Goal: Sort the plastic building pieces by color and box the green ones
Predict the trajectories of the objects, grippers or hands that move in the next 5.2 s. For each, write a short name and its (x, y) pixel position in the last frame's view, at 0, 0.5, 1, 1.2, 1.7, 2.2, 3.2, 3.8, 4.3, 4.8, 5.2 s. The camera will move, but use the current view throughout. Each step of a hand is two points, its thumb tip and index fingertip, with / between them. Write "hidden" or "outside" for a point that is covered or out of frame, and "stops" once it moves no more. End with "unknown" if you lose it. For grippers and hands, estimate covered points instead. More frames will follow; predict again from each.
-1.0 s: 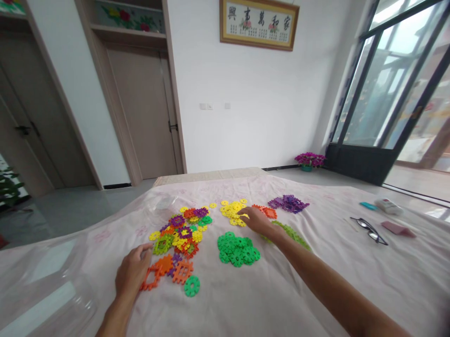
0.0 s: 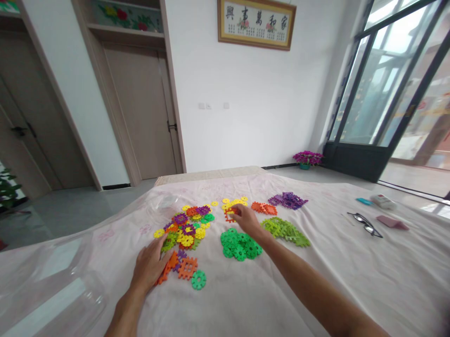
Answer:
round green plastic piece: (199, 280) (199, 280) (205, 257) (209, 243) (208, 243) (208, 243) (208, 243) (208, 243) (208, 243) (208, 243) (222, 236)
square orange plastic piece: (188, 268) (188, 268) (195, 258) (197, 246) stops
round yellow plastic piece: hidden hidden hidden hidden (204, 228) (203, 223) (225, 214) hidden hidden hidden hidden
small bunch of green plastic pieces: (207, 218) (207, 218) (207, 218) (207, 218) (207, 218) (207, 218) (207, 218) (219, 221) (229, 225) hidden hidden
bunch of orange plastic pieces: (169, 266) (172, 266) (175, 259) (176, 256) (178, 249) stops
left hand: (170, 249)/(167, 235) (174, 245)/(169, 234) (204, 266)/(189, 238) (204, 245)/(189, 227) (162, 250)/(157, 241) (164, 247)/(162, 239) stops
right hand: (233, 215)/(231, 211) (231, 234)/(228, 224) (219, 256)/(217, 244) (221, 253)/(219, 246) (209, 234)/(209, 231) (209, 228)/(206, 228) (227, 214)/(224, 210) (207, 219)/(204, 218) (233, 219)/(226, 221) (208, 245)/(209, 239) (224, 225)/(222, 228)

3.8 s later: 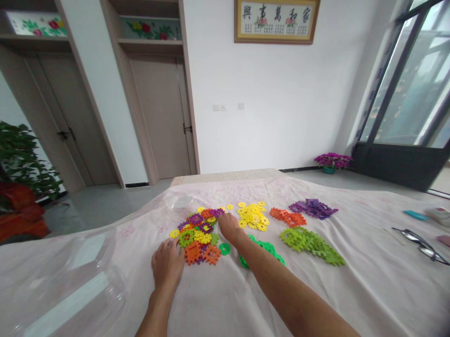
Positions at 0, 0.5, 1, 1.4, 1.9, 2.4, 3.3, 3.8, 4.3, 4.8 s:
round green plastic piece: (224, 249) (224, 249) (224, 249) (239, 243) hidden hidden hidden hidden hidden hidden
square orange plastic piece: (212, 254) (212, 254) (212, 254) (212, 254) (212, 255) (254, 218) hidden hidden hidden hidden
small bunch of green plastic pieces: (235, 227) (246, 231) hidden hidden hidden hidden hidden hidden hidden hidden
bunch of orange plastic pieces: (193, 253) (193, 253) (193, 253) (193, 253) (193, 253) (193, 253) (193, 253) (198, 259) (200, 258) (205, 257)
left hand: (180, 248)/(178, 239) (180, 249)/(177, 240) (180, 249)/(178, 239) (180, 249)/(178, 240) (181, 249)/(178, 240) (181, 248)/(178, 240) (192, 248)/(184, 236) (188, 248)/(186, 240) (189, 247)/(186, 251) (193, 243)/(193, 252)
right hand: (223, 223)/(220, 222) (251, 226)/(243, 227) (224, 251)/(225, 246) (242, 232)/(239, 234) (206, 265)/(217, 255) (259, 216)/(257, 215) (209, 258)/(204, 240) (200, 269)/(198, 251) (201, 268)/(202, 249) (213, 257)/(206, 245)

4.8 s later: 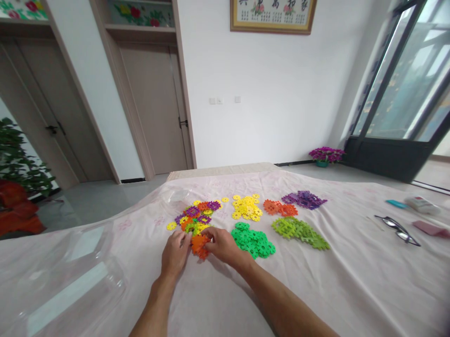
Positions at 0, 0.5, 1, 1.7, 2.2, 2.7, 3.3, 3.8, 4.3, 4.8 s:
bunch of orange plastic pieces: (200, 245) (255, 205) hidden hidden hidden hidden hidden hidden hidden hidden
square lime plastic piece: (193, 227) (193, 227) (195, 230) (206, 234) (254, 207) hidden hidden hidden hidden hidden
lime plastic gear piece: hidden hidden hidden hidden hidden (208, 233) (218, 232) hidden hidden hidden
pile of mixed-color plastic pieces: (197, 214) (197, 214) (197, 214) (197, 214) (197, 214) (197, 214) (197, 214) (197, 214) (197, 214) (206, 217)
left hand: (189, 233)/(190, 242) (186, 235)/(188, 238) (189, 235)/(186, 229) (205, 243)/(200, 229) (196, 236)/(192, 225) (189, 232)/(189, 230) (204, 233)/(207, 231) (180, 232)/(181, 225) (191, 221)/(188, 216) (228, 210)/(224, 198)
right hand: (208, 246)/(202, 235) (255, 207)/(256, 205) (266, 206)/(265, 197) (209, 240)/(205, 229) (258, 210)/(252, 206) unknown

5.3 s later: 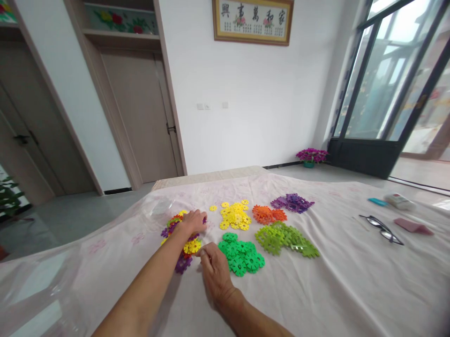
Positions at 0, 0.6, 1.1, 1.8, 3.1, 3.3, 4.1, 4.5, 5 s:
pile of mixed-color plastic pieces: (184, 234) (180, 242) (177, 244) (174, 247) stops
purple plastic gear piece: hidden hidden (189, 237) (186, 236) (288, 209) (303, 206) hidden hidden hidden
purple plastic ring piece: hidden hidden hidden hidden (184, 252) (184, 252) (183, 252) (190, 240) (244, 213)
left hand: (205, 226)/(205, 221) (198, 220)/(192, 215) unknown
right hand: (204, 253)/(198, 259) (203, 255)/(197, 260) (202, 255)/(197, 263) (198, 240)/(184, 231) unknown

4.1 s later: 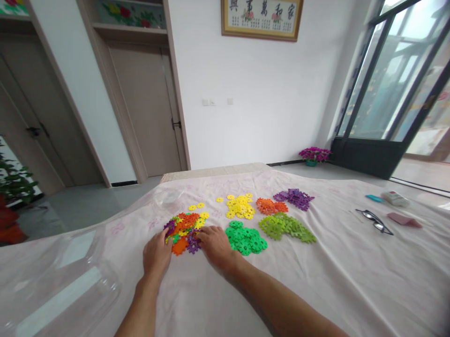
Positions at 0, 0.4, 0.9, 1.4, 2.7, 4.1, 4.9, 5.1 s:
purple plastic ring piece: (195, 236) (201, 226) (249, 204) hidden hidden hidden hidden hidden
right hand: (199, 244)/(196, 239) (205, 232)/(203, 232) (256, 201)/(252, 202) unknown

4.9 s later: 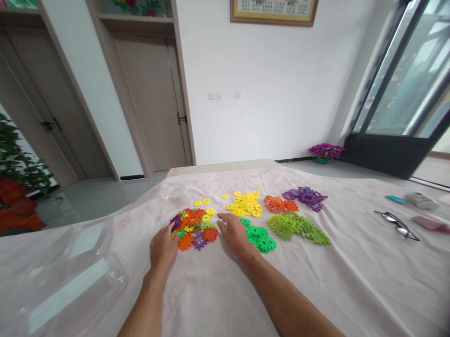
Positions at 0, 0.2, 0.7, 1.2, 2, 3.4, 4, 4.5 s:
solid orange plastic piece: (210, 234) (208, 236) (243, 206) (283, 199) hidden hidden hidden hidden
bunch of purple plastic pieces: (199, 242) (199, 242) (199, 242) (199, 242) (198, 243) (207, 236) (237, 207) (320, 199)
left hand: (175, 232)/(174, 223) (175, 233)/(174, 223) (175, 232)/(174, 223) (175, 232)/(174, 223) (176, 232)/(175, 224) (200, 242)/(203, 224) (193, 233)/(184, 216) (181, 229)/(173, 220)
right hand: (221, 222)/(218, 215) (207, 243)/(207, 233) (245, 204)/(244, 212) (281, 203)/(284, 197) (198, 255)/(199, 244) (216, 230)/(212, 223) (241, 207)/(238, 203) (320, 200)/(320, 200)

